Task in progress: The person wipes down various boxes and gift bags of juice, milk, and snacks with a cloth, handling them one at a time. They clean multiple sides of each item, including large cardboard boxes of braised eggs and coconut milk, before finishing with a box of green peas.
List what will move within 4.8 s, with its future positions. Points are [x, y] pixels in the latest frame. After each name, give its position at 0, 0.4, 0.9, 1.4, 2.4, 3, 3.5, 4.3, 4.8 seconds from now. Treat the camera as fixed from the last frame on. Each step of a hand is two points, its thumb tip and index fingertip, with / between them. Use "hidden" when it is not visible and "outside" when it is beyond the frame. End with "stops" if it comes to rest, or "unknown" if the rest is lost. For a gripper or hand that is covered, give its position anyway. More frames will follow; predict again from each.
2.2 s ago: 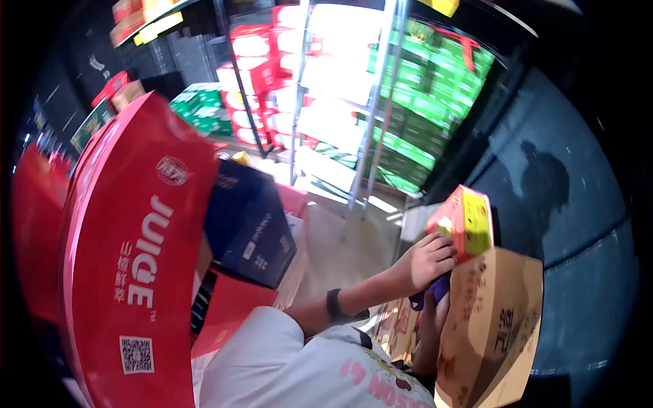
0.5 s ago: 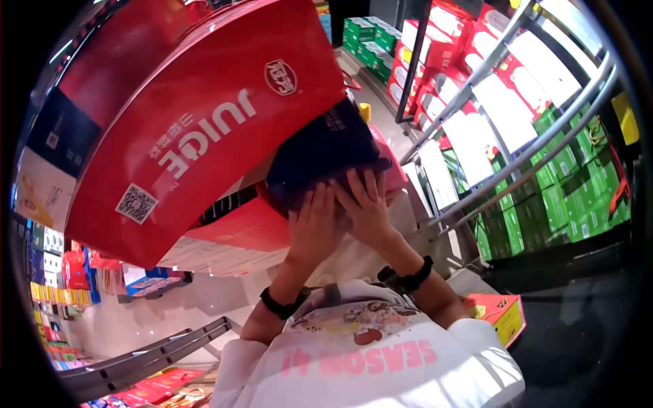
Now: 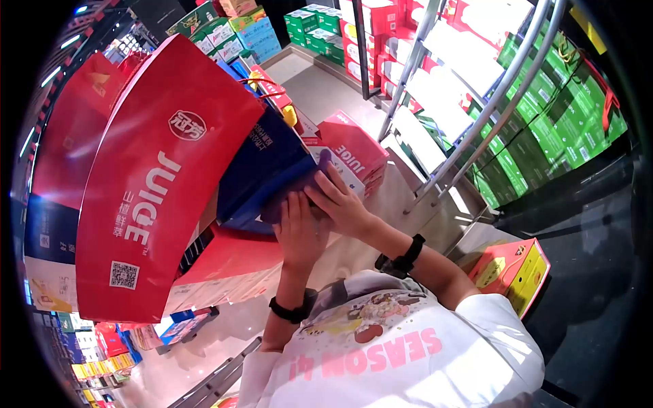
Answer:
purple cloth: [304, 191] [314, 205] [319, 207] [310, 208] [288, 213] [316, 177] [304, 166] [296, 153] [264, 111]
left hand: [324, 217]/[300, 192] [331, 222]/[316, 195] [326, 224]/[318, 201] [318, 224]/[311, 202] [305, 225]/[279, 213] [343, 199]/[322, 176] [354, 179]/[360, 145] [335, 163]/[308, 138] [299, 133]/[278, 101]
right hand: [317, 213]/[304, 188] [328, 217]/[319, 190] [330, 199]/[326, 166] [322, 196]/[322, 161] [308, 219]/[299, 194] [335, 187]/[323, 167] [331, 185]/[321, 160] [300, 160]/[288, 133] [269, 120]/[261, 92]

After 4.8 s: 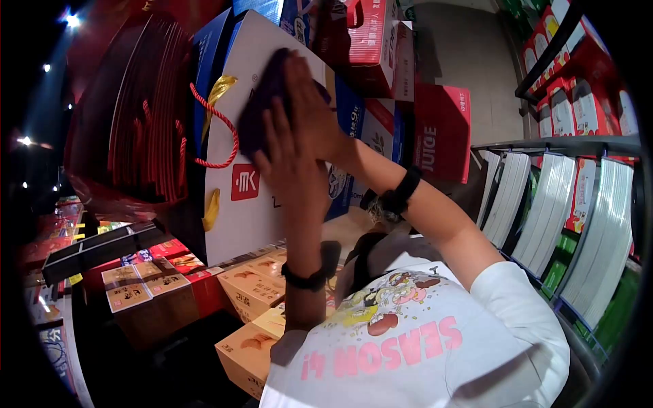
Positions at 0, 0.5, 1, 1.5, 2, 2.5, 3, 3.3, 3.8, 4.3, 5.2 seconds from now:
purple cloth: [276, 104] [304, 132] [372, 175] [370, 162] [365, 168] [371, 146] [370, 181] [371, 180] [439, 155] [440, 155] [429, 150]
left hand: [313, 149]/[296, 102] [349, 163]/[334, 120] [379, 198]/[370, 171] [383, 180]/[366, 160] [391, 193]/[375, 172] [390, 169]/[373, 147] [390, 209]/[377, 185] [390, 205]/[377, 181] [434, 175]/[442, 158] [439, 171]/[436, 151] [431, 164]/[421, 149]
right hand: [282, 114]/[293, 64] [316, 147]/[314, 107] [386, 171]/[383, 153] [374, 171]/[364, 157] [376, 180]/[361, 171] [390, 152]/[386, 144] [388, 184]/[373, 175] [389, 183]/[376, 177] [447, 174]/[441, 156] [447, 174]/[445, 160] [431, 166]/[428, 152]

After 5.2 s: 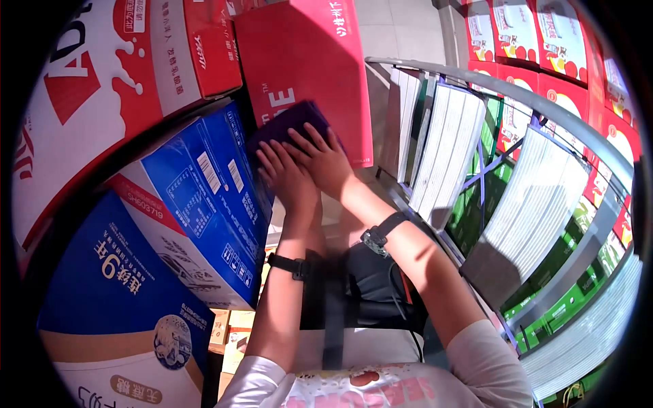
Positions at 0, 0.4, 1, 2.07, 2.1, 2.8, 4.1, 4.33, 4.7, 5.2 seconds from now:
purple cloth: [290, 132] [331, 105] [325, 77] [300, 20] [307, 19] [323, 18] [302, 75] [278, 24] [292, 79] [285, 69]
left hand: [301, 154]/[275, 137] [335, 130]/[319, 102] [333, 96]/[320, 68] [317, 33]/[295, 9] [322, 30]/[303, 5] [332, 33]/[324, 5] [314, 95]/[296, 67] [292, 40]/[273, 21] [303, 100]/[285, 75] [295, 92]/[279, 66]
right hand: [302, 161]/[289, 139] [336, 135]/[331, 107] [333, 102]/[329, 76] [316, 41]/[303, 19] [320, 39]/[308, 16] [339, 39]/[331, 16] [318, 96]/[310, 72] [294, 46]/[283, 26] [302, 108]/[297, 80] [297, 99]/[289, 73]

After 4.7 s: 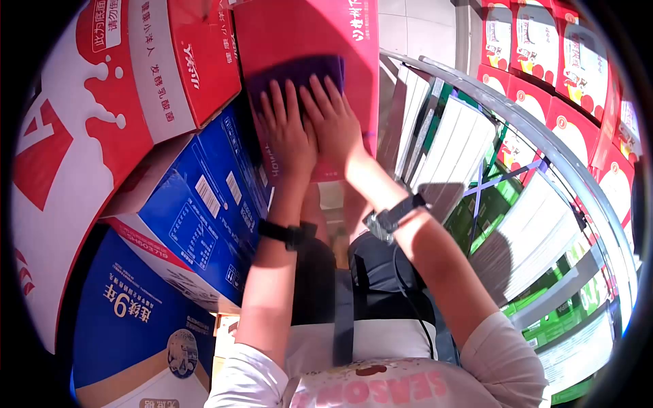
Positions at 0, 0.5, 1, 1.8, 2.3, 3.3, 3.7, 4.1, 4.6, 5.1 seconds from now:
purple cloth: [297, 85] [290, 73] [320, 138] [330, 157] [295, 128] [364, 140] [373, 81] [376, 118] [373, 85] [345, 119]
left hand: [308, 109]/[290, 81] [300, 100]/[284, 70] [335, 156]/[318, 127] [328, 176]/[324, 151] [299, 149]/[285, 126] [375, 170]/[383, 141] [400, 83]/[393, 74] [398, 125]/[389, 119] [395, 100]/[400, 78] [343, 138]/[341, 108]
right hand: [306, 117]/[303, 86] [302, 107]/[295, 78] [336, 162]/[331, 136] [332, 176]/[334, 149] [299, 150]/[295, 121] [370, 163]/[388, 141] [377, 81]/[370, 71] [382, 120]/[367, 112] [383, 94]/[384, 77] [345, 136]/[351, 106]

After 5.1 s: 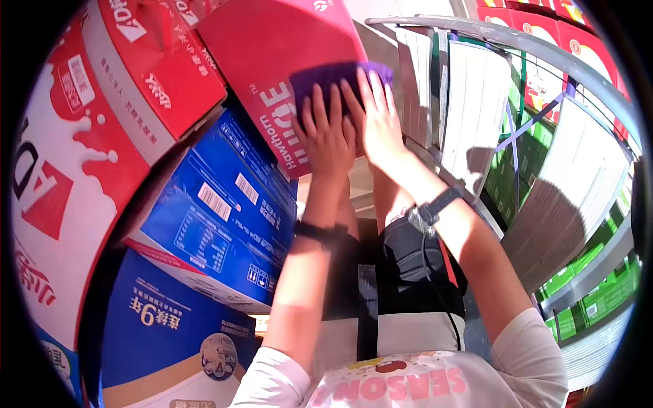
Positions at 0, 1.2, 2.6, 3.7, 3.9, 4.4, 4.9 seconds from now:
purple cloth: [340, 89] [353, 330] [277, 396] [207, 400] [207, 402] [204, 397] [198, 395]
left hand: [344, 109]/[332, 80] [331, 333]/[328, 326] [277, 396]/[273, 399] [205, 393]/[205, 398] [203, 396]/[207, 400] [200, 393]/[204, 398] [197, 388]/[196, 394]
right hand: [346, 107]/[341, 74] [338, 331]/[322, 322] [267, 389]/[267, 393] [201, 397]/[202, 403] [204, 399]/[203, 406] [202, 393]/[200, 399] [194, 391]/[192, 398]

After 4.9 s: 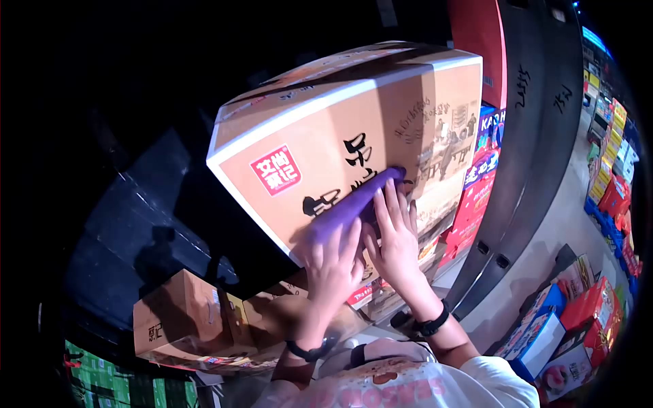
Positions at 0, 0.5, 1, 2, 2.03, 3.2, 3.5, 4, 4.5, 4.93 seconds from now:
purple cloth: [350, 211] [352, 202] [408, 147] [375, 136] [388, 128] [319, 252] [358, 247] [356, 261] [363, 284] [376, 247]
left hand: [353, 248]/[356, 218] [348, 236]/[350, 207] [403, 194]/[407, 162] [374, 189]/[372, 150] [383, 181]/[384, 140] [321, 278]/[302, 258] [371, 275]/[350, 247] [361, 287]/[346, 263] [368, 304]/[363, 281] [385, 278]/[384, 249]
right hand: [367, 223]/[376, 182] [360, 234]/[364, 202] [408, 182]/[422, 148] [375, 166]/[389, 123] [383, 155]/[402, 113] [323, 274]/[318, 247] [365, 261]/[368, 233] [359, 276]/[366, 249] [367, 298]/[374, 273] [369, 262]/[389, 235]

